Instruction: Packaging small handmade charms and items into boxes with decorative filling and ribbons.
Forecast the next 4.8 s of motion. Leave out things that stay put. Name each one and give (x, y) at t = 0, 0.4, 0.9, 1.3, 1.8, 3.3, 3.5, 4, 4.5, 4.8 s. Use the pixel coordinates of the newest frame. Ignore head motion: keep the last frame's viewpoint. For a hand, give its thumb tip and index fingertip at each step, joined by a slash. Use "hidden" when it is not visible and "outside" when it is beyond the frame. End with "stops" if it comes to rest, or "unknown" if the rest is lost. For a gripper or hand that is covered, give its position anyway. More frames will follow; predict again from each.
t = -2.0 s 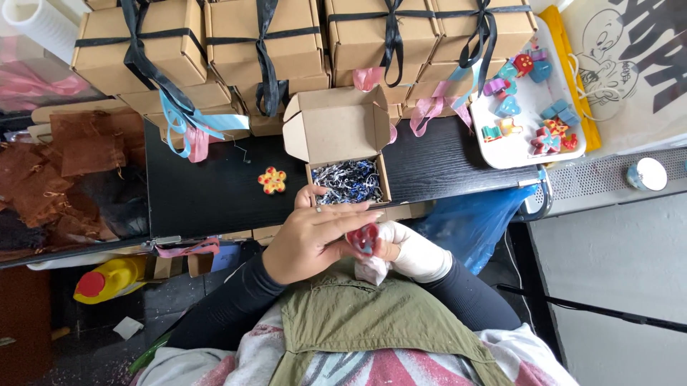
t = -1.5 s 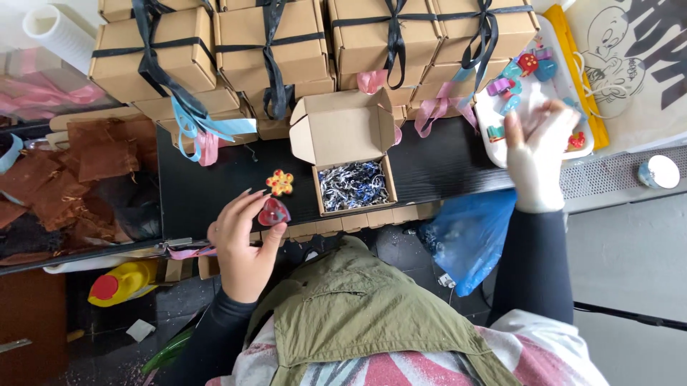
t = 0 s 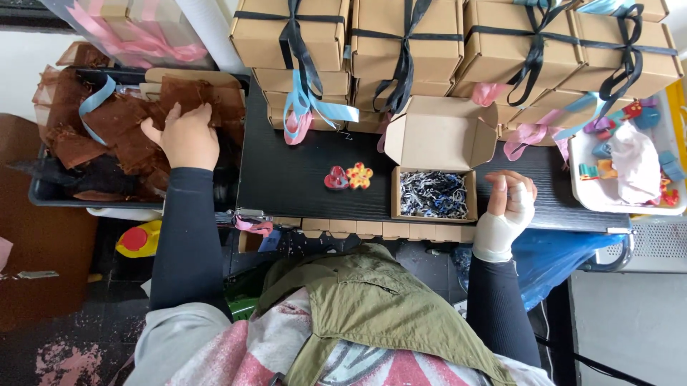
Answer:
black organza drawstring pouch: hidden hidden hidden hidden hidden (253, 142) (371, 185) (432, 223) (443, 267) (450, 299)
black organza drawstring pouch: hidden hidden hidden (187, 103) (203, 99) stops
left hand: (204, 126)/(206, 107) (149, 112)/(156, 90) (205, 147)/(202, 145) (193, 127)/(197, 127) (212, 125)/(184, 101) (245, 149)/(231, 146) (359, 189)/(345, 180) (406, 222)/(411, 212) (440, 260)/(426, 242) (445, 271)/(436, 260)
right hand: (497, 178)/(488, 180) (497, 177)/(488, 180) (493, 175)/(485, 181) (500, 178)/(490, 183) (497, 177)/(491, 183) (514, 183)/(505, 185) (498, 189)/(494, 193) (444, 222)/(459, 210) (454, 246)/(457, 246) (484, 293)/(495, 283)

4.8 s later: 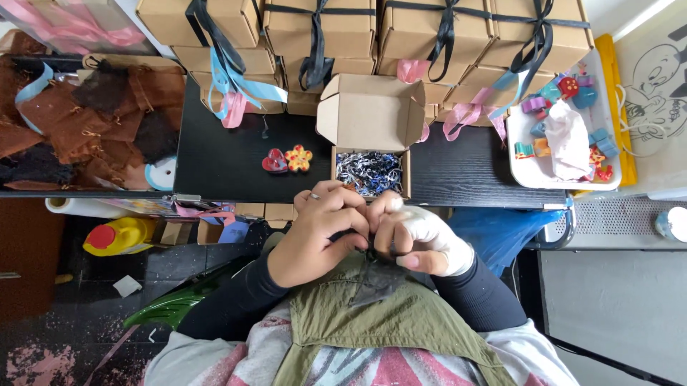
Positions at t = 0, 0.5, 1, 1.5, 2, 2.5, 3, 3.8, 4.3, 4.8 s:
yellow flower charm with red dots: (298, 159) (298, 159) (304, 159) (311, 160) (339, 206) (331, 208) (333, 203) (332, 233) (331, 218) (317, 220)
black organza drawstring pouch: (375, 273) (355, 261) (259, 199) (259, 194) (314, 203) (324, 207) (328, 205) (340, 225) (337, 211) (322, 222)
brown organza drawstring pouch: hidden hidden (232, 157) (229, 152) (284, 163) hidden hidden hidden hidden hidden
left hand: (370, 246)/(362, 236) (365, 299)/(403, 238) (277, 202)/(255, 182) (269, 186)/(249, 177) (295, 205)/(308, 182) (347, 228)/(337, 184) (358, 230)/(343, 191) (330, 214)/(354, 215) (330, 191)/(338, 197) (302, 168)/(321, 181)
right hand: (406, 264)/(418, 254) (386, 270)/(399, 258) (317, 188)/(294, 152) (330, 173)/(310, 139) (335, 231)/(336, 190) (330, 239)/(327, 188) (327, 226)/(340, 220) (359, 228)/(373, 216) (346, 222)/(363, 216) (364, 252)/(393, 263)

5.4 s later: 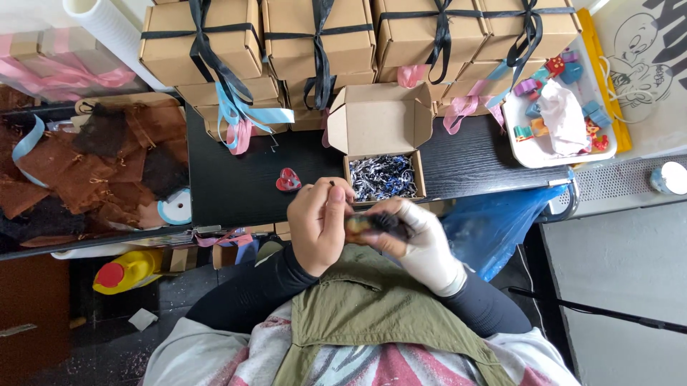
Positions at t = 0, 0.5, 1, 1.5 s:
yellow flower charm with red dots: (359, 225) (374, 190) (366, 187) (369, 185)
black organza drawstring pouch: (372, 225) (380, 178) stops
left hand: (339, 186)/(348, 193) (286, 181)/(283, 181) (288, 182)/(269, 170) (300, 192)/(281, 169)
right hand: (364, 248)/(369, 217) (375, 180)/(382, 152) (364, 180)/(380, 149) (357, 216)/(369, 172)

